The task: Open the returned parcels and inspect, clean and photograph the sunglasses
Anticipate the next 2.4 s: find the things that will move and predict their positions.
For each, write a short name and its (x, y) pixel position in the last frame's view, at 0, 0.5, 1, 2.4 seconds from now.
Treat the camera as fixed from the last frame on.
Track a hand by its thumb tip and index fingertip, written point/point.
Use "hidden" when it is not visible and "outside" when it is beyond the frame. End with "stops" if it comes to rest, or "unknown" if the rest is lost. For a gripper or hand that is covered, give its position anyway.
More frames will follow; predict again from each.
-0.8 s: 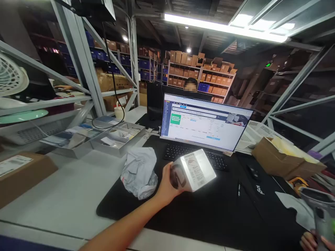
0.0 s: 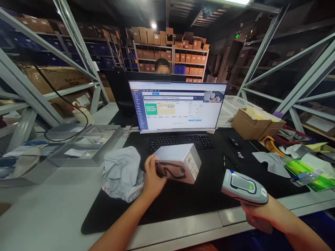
clear plastic sunglasses box: (177, 163) (188, 176) (176, 167) (178, 160)
left hand: (165, 173)/(156, 157) (178, 190)/(166, 162) (174, 184)/(166, 163) (178, 182)/(171, 160)

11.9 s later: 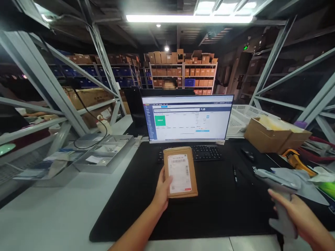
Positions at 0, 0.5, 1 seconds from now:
brown taped cardboard parcel: (180, 172) (185, 175) (171, 162)
left hand: (173, 175)/(168, 167) (172, 176)/(176, 173) (162, 170)/(160, 160)
right hand: (270, 190)/(271, 195) (247, 184)/(245, 178) (193, 160)/(189, 156)

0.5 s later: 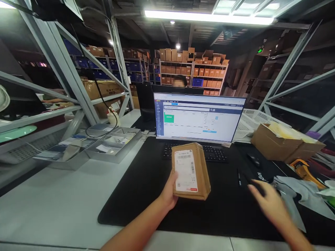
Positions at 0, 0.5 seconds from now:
brown taped cardboard parcel: (191, 171) (179, 157)
left hand: (178, 170)/(182, 168) (170, 163)/(168, 155)
right hand: (252, 187)/(250, 182) (200, 157)/(195, 154)

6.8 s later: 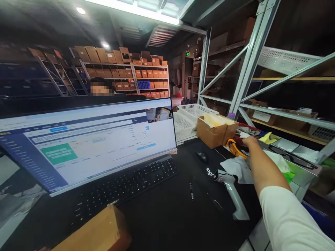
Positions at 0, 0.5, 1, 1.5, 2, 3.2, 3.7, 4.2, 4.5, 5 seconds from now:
black utility knife: (214, 200) (214, 200) (214, 200) (214, 200) (207, 192) outside outside (160, 231) (162, 235) (161, 237)

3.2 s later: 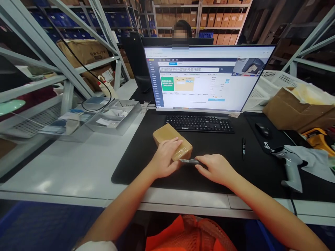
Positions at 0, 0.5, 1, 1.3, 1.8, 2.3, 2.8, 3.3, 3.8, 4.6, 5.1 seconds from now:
brown taped cardboard parcel: (172, 142) (172, 142) (160, 143) (161, 143) (162, 143) (179, 152) (180, 151) (180, 150) (179, 151) (195, 166) (190, 168)
black utility knife: (193, 162) (195, 156) (222, 149) (224, 151) (222, 151) (213, 166) (207, 169) (207, 166) (230, 141) (215, 163) (191, 176)
left hand: (177, 159)/(184, 142) (177, 161)/(186, 142) (149, 154)/(156, 154) (160, 141)/(152, 133) (166, 147)/(170, 124) (193, 170)/(193, 146) (192, 166)/(197, 149) (193, 166)/(197, 150) (194, 170)/(196, 153) (189, 188)/(187, 176) (181, 188)/(180, 176)
right hand: (197, 165)/(196, 161) (200, 159)/(198, 155) (218, 149)/(215, 147) (217, 151)/(213, 148) (218, 152)/(214, 148) (215, 170)/(209, 164) (212, 171)/(208, 167) (211, 169)/(209, 166) (226, 143)/(224, 142) (223, 169)/(215, 159) (204, 183)/(196, 172)

